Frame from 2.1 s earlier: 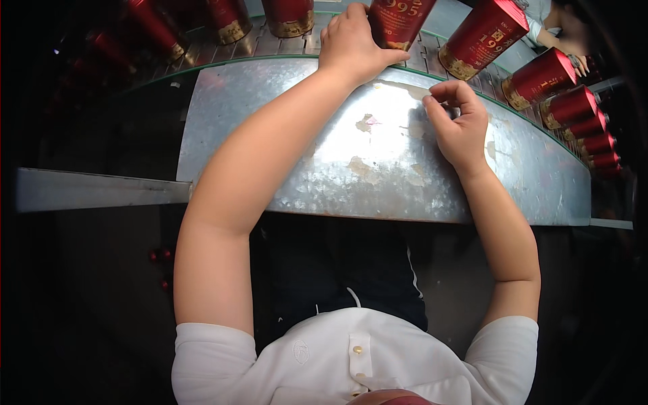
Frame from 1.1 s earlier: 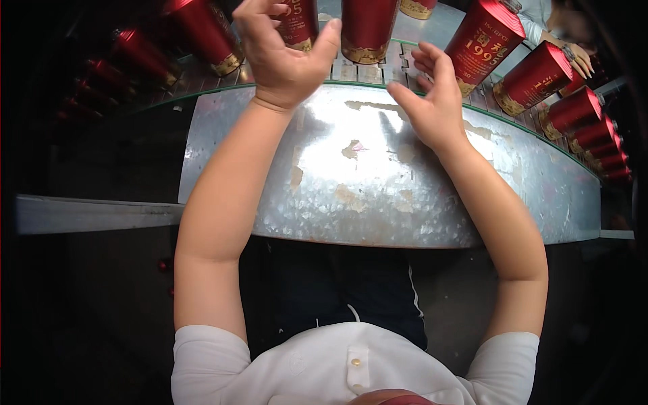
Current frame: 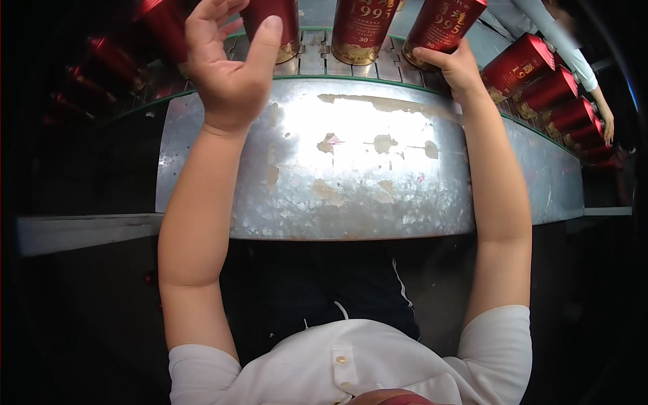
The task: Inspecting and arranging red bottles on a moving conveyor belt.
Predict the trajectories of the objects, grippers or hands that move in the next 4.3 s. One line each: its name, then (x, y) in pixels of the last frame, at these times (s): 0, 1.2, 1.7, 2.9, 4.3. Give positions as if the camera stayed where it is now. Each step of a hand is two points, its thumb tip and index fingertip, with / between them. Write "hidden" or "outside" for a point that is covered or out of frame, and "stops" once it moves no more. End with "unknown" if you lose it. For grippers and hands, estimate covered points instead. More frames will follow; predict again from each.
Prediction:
left hand: (267, 22)/outside (174, 39)/(161, 33) (166, 37)/(153, 33) (167, 41)/(166, 32) (163, 41)/(172, 33)
right hand: (413, 51)/(428, 29) outside outside outside outside

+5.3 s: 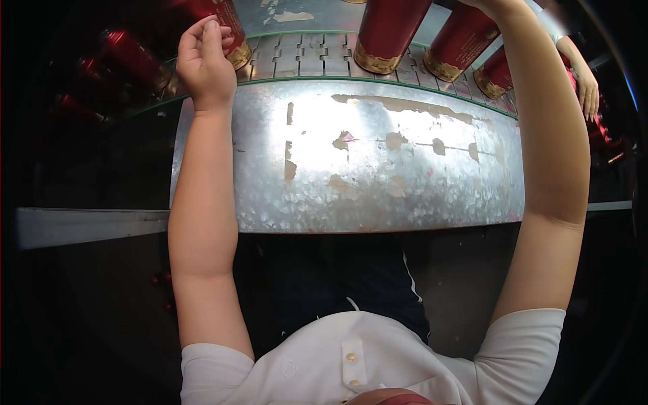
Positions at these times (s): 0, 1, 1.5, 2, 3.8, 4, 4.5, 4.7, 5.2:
left hand: (211, 22)/(216, 17) (179, 35)/(193, 27) (180, 30)/(194, 23) (153, 47)/(172, 35) (149, 52)/(160, 40) (153, 50)/(166, 39) unknown

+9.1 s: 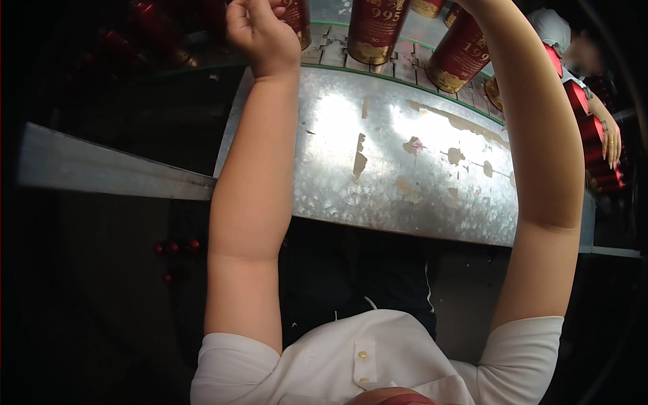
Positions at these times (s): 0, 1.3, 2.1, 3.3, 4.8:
left hand: outside (200, 23)/(216, 13) (209, 17)/(223, 10) (214, 16)/(230, 7) (215, 24)/(234, 15)

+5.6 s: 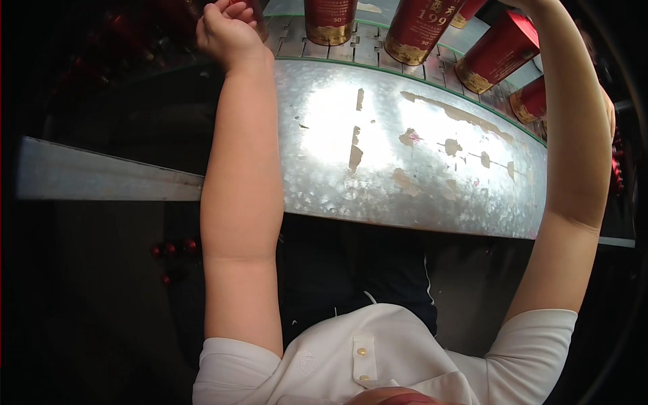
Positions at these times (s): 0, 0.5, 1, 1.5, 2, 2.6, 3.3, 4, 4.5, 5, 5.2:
red bottle with gold base: hidden hidden hidden hidden hidden hidden outside outside (529, 8) (582, 72) (582, 72)
left hand: (205, 11)/(225, 2) (202, 7)/outside (194, 13)/(212, 4) (182, 16)/(205, 7) (185, 22)/(207, 13) (201, 9)/(220, 3) outside outside (491, 52)/outside (461, 61)/(443, 15) (447, 32)/outside

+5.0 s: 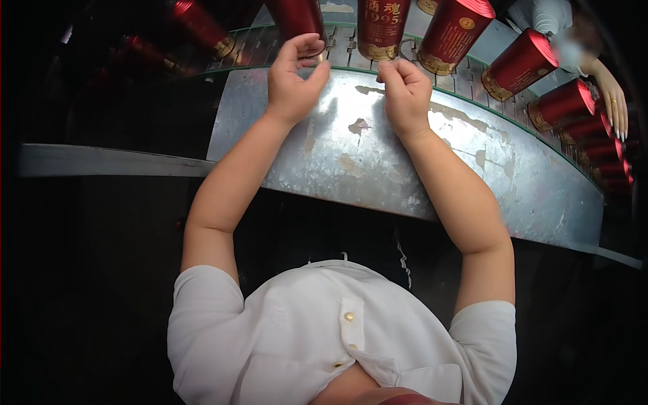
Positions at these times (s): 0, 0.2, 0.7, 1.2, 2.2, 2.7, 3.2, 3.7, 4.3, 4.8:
red bottle with gold base: (299, 18) (299, 18) (363, 42) (473, 51) (473, 51) (473, 51) (473, 51) hidden hidden hidden
red bottle with gold base: (202, 27) (202, 27) (202, 27) (414, 41) (527, 72) (527, 72) (527, 72) (527, 72) (527, 72) hidden
red bottle with gold base: hidden hidden (202, 35) (202, 35) (374, 22) (416, 28) stops
red bottle with gold base: hidden hidden hidden hidden (260, 14) (260, 14) (333, 19) (389, 26) stops
red bottle with gold base: hidden hidden hidden hidden hidden hidden (260, 16) (305, 24) (339, 28) (339, 28)
red bottle with gold base: hidden hidden hidden hidden hidden hidden hidden (231, 24) (231, 24) (271, 25)
left hand: (330, 63)/(312, 30) (312, 45)/(279, 15) (369, 48)/(347, 13) (418, 51)/(385, 11) (389, 40)/(357, 3) (291, 25)/(246, 12) (350, 35)/(341, 11) (304, 24)/(267, 6) (324, 29)/(292, 7) (288, 31)/(248, 3)
right hand: (376, 66)/(375, 81) (315, 118)/(324, 120) (336, 87)/(342, 89) (338, 111)/(341, 110) (323, 112)/(330, 110) (323, 116)/(330, 114) (315, 118)/(322, 116) (319, 120)/(326, 116) (310, 121)/(316, 118) (301, 125)/(309, 122)

